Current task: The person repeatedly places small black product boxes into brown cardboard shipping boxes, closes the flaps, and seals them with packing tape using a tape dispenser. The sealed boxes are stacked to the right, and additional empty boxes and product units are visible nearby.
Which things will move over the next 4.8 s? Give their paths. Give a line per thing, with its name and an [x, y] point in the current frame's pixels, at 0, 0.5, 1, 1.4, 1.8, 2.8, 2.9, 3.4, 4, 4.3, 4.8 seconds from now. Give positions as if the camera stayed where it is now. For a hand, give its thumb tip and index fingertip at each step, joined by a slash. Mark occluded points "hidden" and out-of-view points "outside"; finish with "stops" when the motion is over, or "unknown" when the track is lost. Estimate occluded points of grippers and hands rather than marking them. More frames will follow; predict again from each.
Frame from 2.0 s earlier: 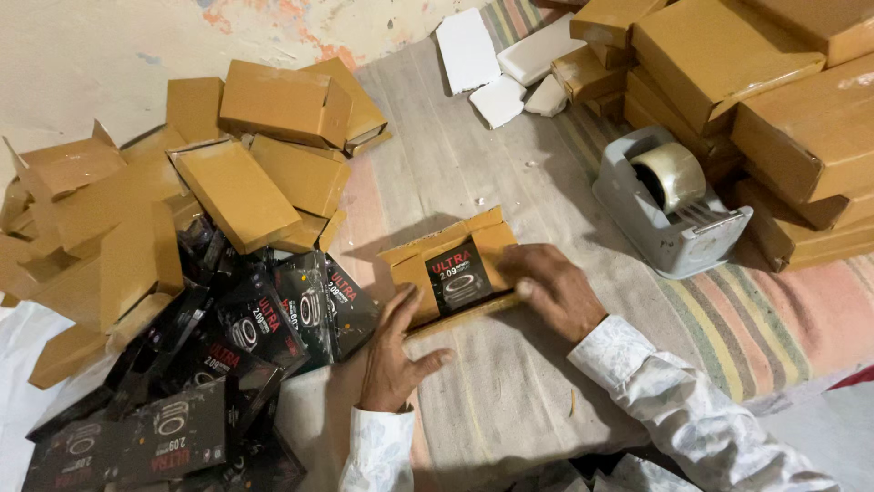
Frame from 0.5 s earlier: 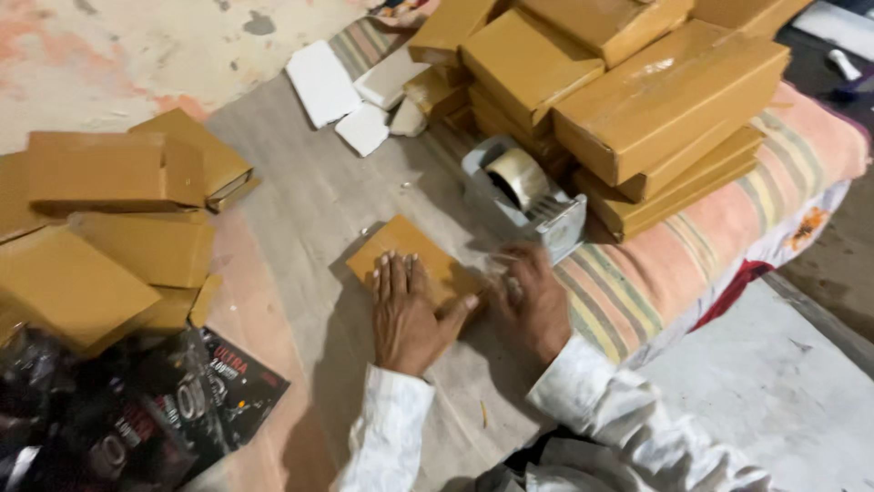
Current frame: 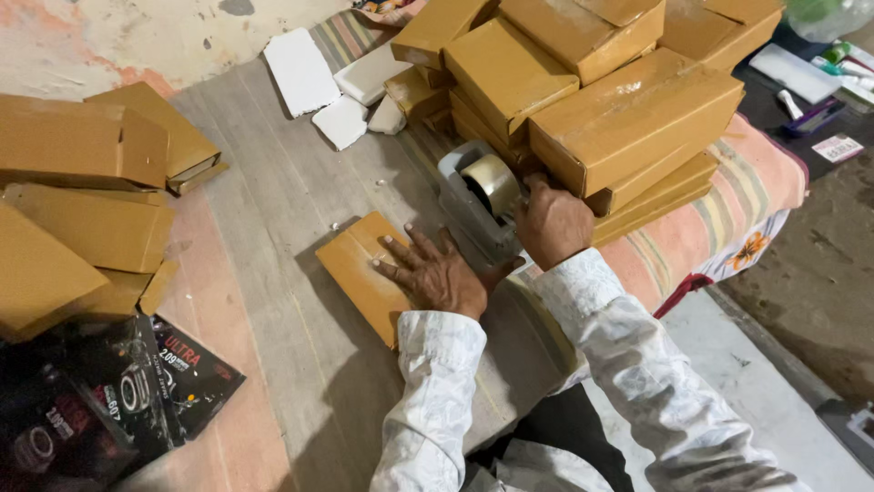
brown cardboard box with centre seam: [386, 277] [384, 280] [384, 274] [382, 273] [396, 286] [364, 320] [366, 320] [377, 311] [378, 307] [360, 320] [364, 304]
strip of clear tape: hidden [518, 223] [532, 233] [531, 236] [536, 291] [349, 309] [351, 309] [358, 304] [358, 310] [358, 312] hidden
left hand: [518, 265]/[437, 226] [510, 261]/[437, 232] [510, 261]/[433, 234] [512, 262]/[440, 234] [417, 255]/[394, 219] [323, 307]/[302, 319] [322, 306]/[302, 318] [321, 304]/[301, 314] [298, 315]/[304, 317] [300, 314]/[300, 314] [423, 292]/[383, 247]
right hand: [519, 203]/[531, 185] [533, 228]/[544, 213] [543, 235]/[549, 221] [537, 241]/[537, 249] [554, 295]/[550, 299] [352, 305]/[300, 265] [358, 305]/[307, 267] [369, 301]/[357, 250] [311, 337]/[314, 294] [359, 284]/[370, 237] [416, 268]/[418, 237]

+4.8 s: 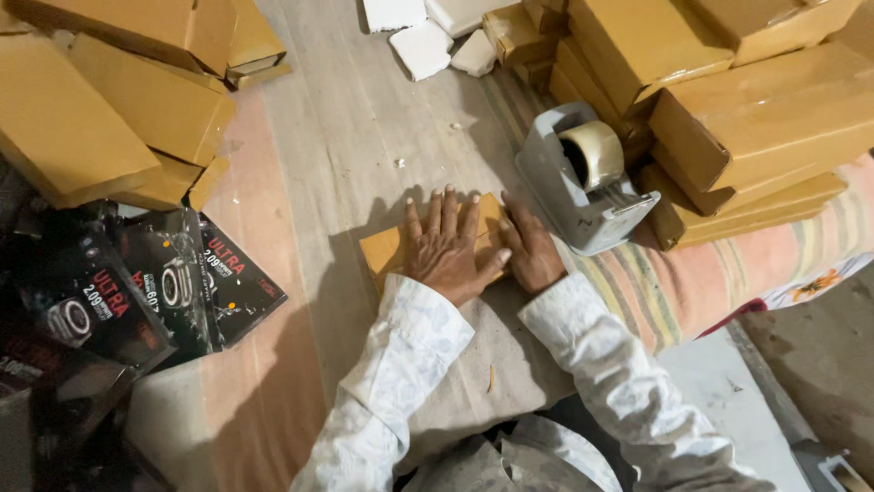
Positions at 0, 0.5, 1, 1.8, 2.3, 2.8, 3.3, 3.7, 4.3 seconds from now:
brown cardboard box with centre seam: [437, 249] [439, 263] [435, 261] [431, 279] [439, 275] [440, 276] [436, 280] [464, 270] [453, 240]
strip of clear tape: hidden hidden hidden [435, 271] [436, 267] [437, 263] [428, 278] [463, 271] [450, 237]
left hand: [509, 252]/[473, 193] [507, 301]/[466, 230] [426, 239]/[402, 206] [424, 298]/[389, 259] [441, 318]/[408, 268] [386, 276]/[365, 243] [385, 249]/[367, 246] [415, 275]/[407, 248] [402, 263]/[398, 244]
right hand: [502, 224]/[507, 192] [467, 257]/[461, 215] [441, 226]/[453, 211] [428, 240]/[465, 219] [454, 309]/[463, 245] [482, 253]/[498, 216] [464, 231]/[476, 223] [524, 227]/[534, 203] [491, 227]/[518, 208]

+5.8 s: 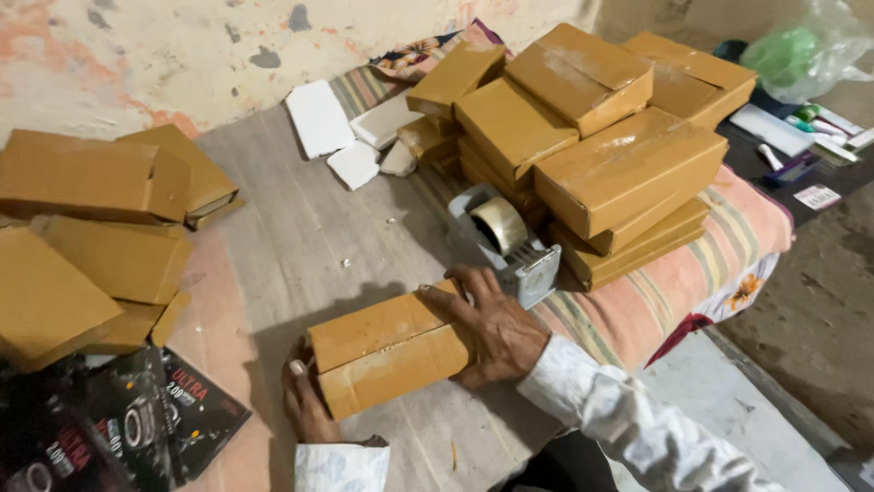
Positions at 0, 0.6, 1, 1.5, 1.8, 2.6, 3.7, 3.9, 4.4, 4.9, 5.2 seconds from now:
brown cardboard box with centre seam: [391, 347] [719, 4] [671, 30] hidden hidden hidden hidden hidden hidden hidden hidden
brown cardboard box with end flap: [41, 294] [41, 294] [41, 294] [41, 294] [41, 294] [41, 294] [41, 294] [41, 294] [347, 291] [317, 333] [323, 343]
black ULTRA smartwatch box: [199, 414] [199, 414] [199, 414] [199, 414] [199, 414] [271, 378] [306, 376] [389, 363] [386, 370] [359, 395] [359, 395]
black ULTRA smartwatch box: [132, 421] [132, 421] [132, 421] [132, 421] [132, 421] [162, 414] [178, 411] stops
left hand: [293, 364]/[302, 339] [344, 356]/[349, 351] [347, 349]/[348, 345] [336, 363]/[334, 359] [243, 396]/[211, 391] [312, 333]/[291, 314] [324, 413]/[247, 354] [383, 395]/[315, 337] [294, 285]/[251, 303] [295, 360]/[263, 335] [308, 373]/[276, 341]
right hand: [451, 380]/[422, 282] [716, 76]/outside [678, 83]/[768, 17] [450, 344]/[436, 306] [388, 376]/[380, 345] [401, 365]/[402, 325] [409, 367]/[412, 323] [421, 351]/[429, 312] [422, 347]/[432, 307] [361, 364]/[371, 284] [341, 345]/[336, 304]

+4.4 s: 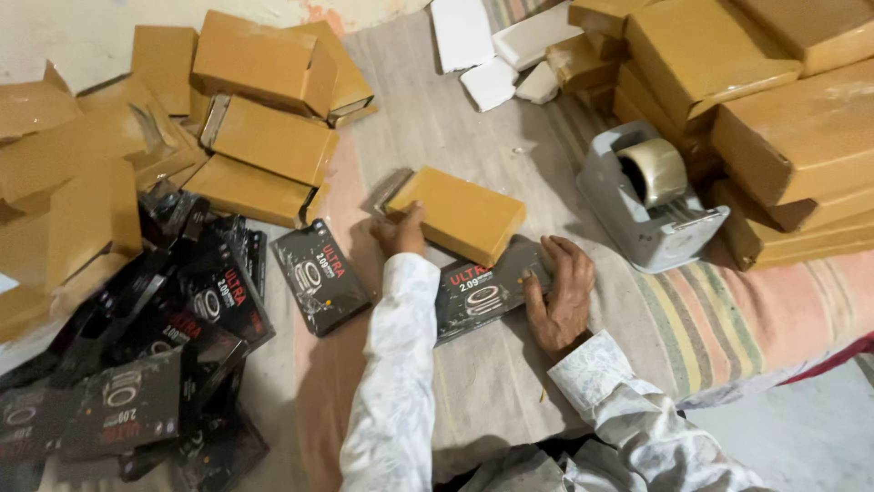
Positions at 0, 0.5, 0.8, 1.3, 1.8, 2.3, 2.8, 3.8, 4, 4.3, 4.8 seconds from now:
brown cardboard box with end flap: [457, 215] [434, 244] [430, 253] [447, 248] [425, 231] [418, 231] [415, 241] [420, 251] [438, 276] [453, 281] [464, 281]
black ULTRA smartwatch box: [489, 290] [472, 297] [472, 297] [472, 297] [472, 297] [497, 307] [508, 121] [420, 222] [429, 225] [452, 242] hidden
left hand: [414, 196]/[374, 206] [416, 255]/[392, 227] [425, 270]/[403, 235] [407, 254]/[384, 221] [367, 218]/[394, 194] [360, 219]/[387, 198] [359, 218]/[388, 206] [415, 234]/[376, 198] [422, 240]/[406, 222] [410, 239]/[412, 245] [421, 251]/[420, 234]
right hand: [529, 276]/[549, 240] [477, 271]/[505, 193] [464, 246]/[467, 206] [468, 206]/[467, 229] [499, 249]/[503, 242] [496, 302]/[502, 280] [545, 159]/[553, 131] [462, 247]/[473, 180] [469, 255]/[469, 214] [493, 254]/[509, 195] [506, 238]/[495, 220]

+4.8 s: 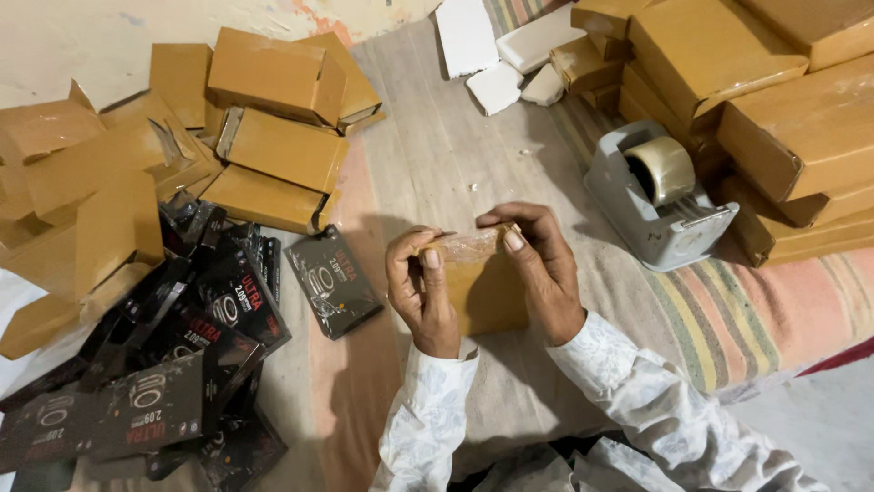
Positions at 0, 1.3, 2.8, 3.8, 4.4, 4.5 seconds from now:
brown cardboard box with end flap: [478, 280] [475, 248] [544, 270] [549, 269] [512, 274] [506, 271]
strip of clear tape: hidden hidden [707, 213] [696, 246] [668, 289] [623, 289]
left hand: [430, 253]/[429, 236] [515, 275]/[439, 230] [676, 257]/[610, 230] [661, 275]/[614, 226] [580, 329]/[545, 243] [571, 325]/[526, 243]
right hand: [514, 238]/[503, 221] [524, 284]/[493, 244] [718, 217]/[730, 207] [705, 244]/[701, 253] [676, 294]/[674, 304] [637, 306]/[634, 311]

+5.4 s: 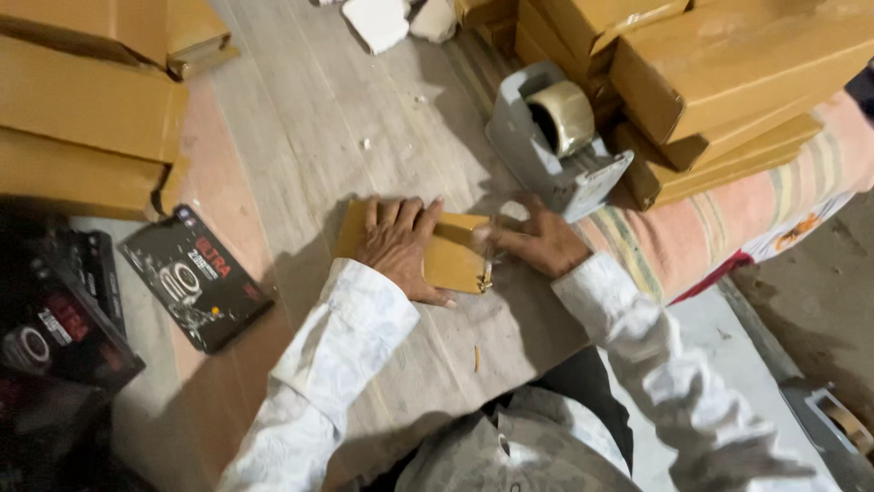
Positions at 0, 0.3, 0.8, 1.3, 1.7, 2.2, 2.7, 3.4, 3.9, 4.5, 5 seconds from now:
brown cardboard box with end flap: [417, 246] [410, 233] [403, 258] [386, 251] [377, 280] [396, 289] [378, 316] [390, 258] [385, 249] [385, 233] [387, 234]
strip of clear tape: [489, 239] [474, 192] [395, 201] [380, 220] [370, 263] hidden hidden hidden hidden hidden hidden
left hand: [449, 311]/[438, 201] [441, 251]/[392, 184] [407, 236]/[356, 184] [369, 231]/[341, 221] [341, 278]/[334, 266] [452, 320]/[376, 245] [381, 323]/[308, 275] [353, 236]/[339, 241] [367, 238]/[329, 221] [363, 220]/[334, 201] [357, 225]/[342, 201]
right hand: [489, 235]/[514, 196] [469, 262]/[488, 208] [430, 244]/[424, 152] [376, 241]/[399, 203] [405, 244]/[410, 224] [454, 245]/[412, 239] [429, 240]/[414, 255] [371, 246]/[383, 230] [397, 222]/[408, 189] [377, 216]/[412, 187] [384, 209]/[412, 180]

